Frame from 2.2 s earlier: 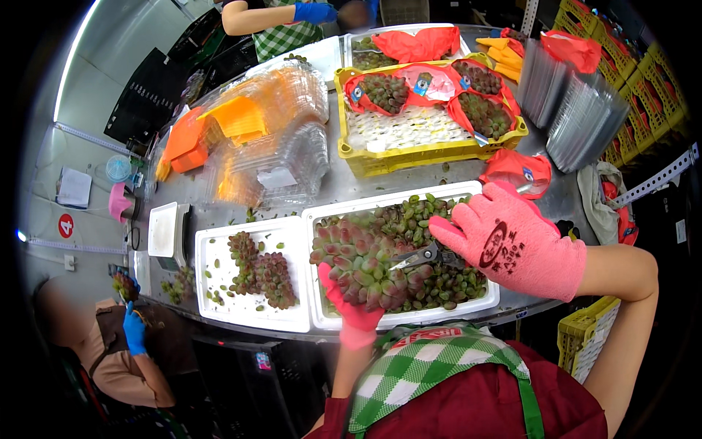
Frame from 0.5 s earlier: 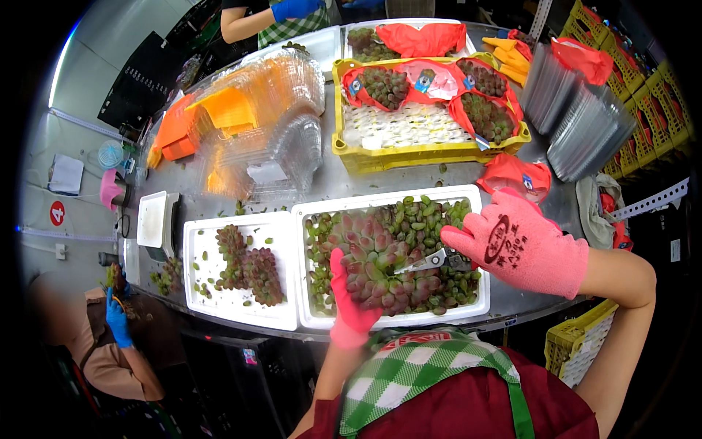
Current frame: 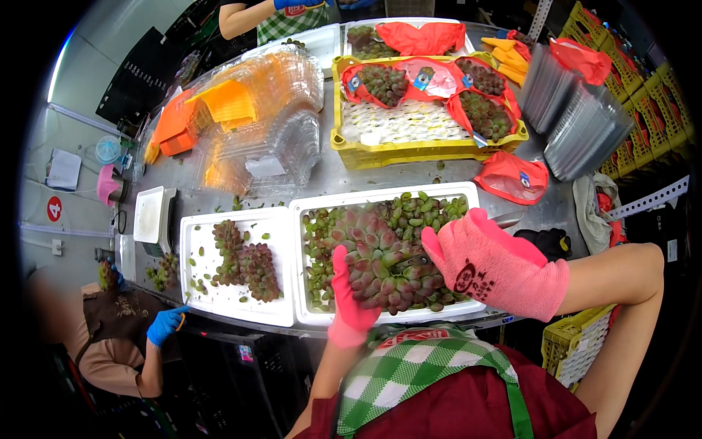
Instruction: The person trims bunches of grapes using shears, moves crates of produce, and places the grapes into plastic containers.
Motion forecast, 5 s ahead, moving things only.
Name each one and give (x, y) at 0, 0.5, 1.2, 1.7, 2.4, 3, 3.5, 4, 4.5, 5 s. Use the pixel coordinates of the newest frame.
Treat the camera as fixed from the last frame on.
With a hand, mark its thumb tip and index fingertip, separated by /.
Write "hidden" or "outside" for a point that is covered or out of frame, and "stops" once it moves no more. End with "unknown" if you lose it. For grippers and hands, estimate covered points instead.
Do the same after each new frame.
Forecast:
bunch of red-green grapes: (383, 260) (387, 262) (389, 259) (396, 265) (397, 268) (393, 264) (387, 264) (366, 256) (373, 253) (373, 251)
metal shears with red handles: (421, 261) (418, 260) (425, 257) (441, 265) (442, 263) (441, 260) (455, 250) (396, 256) (435, 244) (432, 237)
left hand: (334, 250)/(377, 233) (329, 251)/(372, 236) (342, 243)/(389, 240) (346, 250)/(391, 233) (348, 251)/(395, 237) (348, 248)/(391, 241) (332, 260)/(372, 242) (345, 266)/(365, 240) (344, 276)/(371, 238) (348, 272)/(367, 238)
right hand: (467, 251)/(441, 229) (459, 258)/(463, 240) (472, 243)/(469, 241) (478, 254)/(454, 235) (484, 263)/(457, 241) (479, 258)/(450, 235) (481, 272)/(471, 238) (408, 288)/(407, 245) (425, 275)/(425, 238) (426, 269)/(423, 230)

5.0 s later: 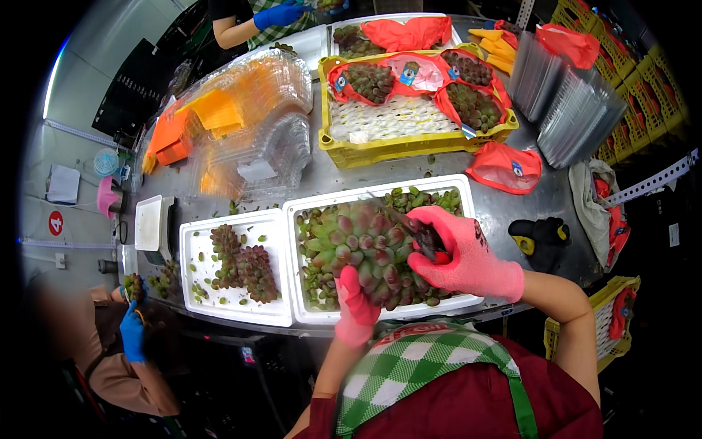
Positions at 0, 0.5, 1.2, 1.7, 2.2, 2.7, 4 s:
bunch of red-green grapes: (362, 248) (359, 253) (362, 255) (363, 255) (377, 258) (386, 256) (397, 268)
metal shears with red handles: (417, 230) (448, 260) (443, 269) (444, 256) (427, 248) (385, 265) (407, 257)
left hand: (337, 270)/(357, 236) (332, 271)/(344, 236) (332, 271)/(351, 238) (323, 265)/(345, 237) (325, 260)/(360, 245) (347, 253)/(372, 267) (365, 251)/(393, 256)
right hand: (412, 263)/(407, 224) (475, 274)/(457, 242) (479, 271)/(456, 252) (468, 275)/(453, 248) (443, 270)/(432, 229) (412, 276)/(399, 252) (431, 287)/(413, 262)

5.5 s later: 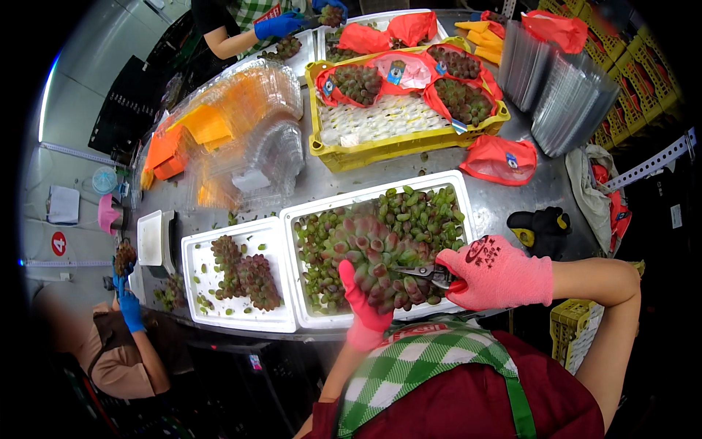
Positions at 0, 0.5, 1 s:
metal shears with red handles: (432, 274) (435, 268) (457, 248)
right hand: (453, 290)/(457, 270) (454, 283)/(456, 264) (451, 284)/(446, 248)

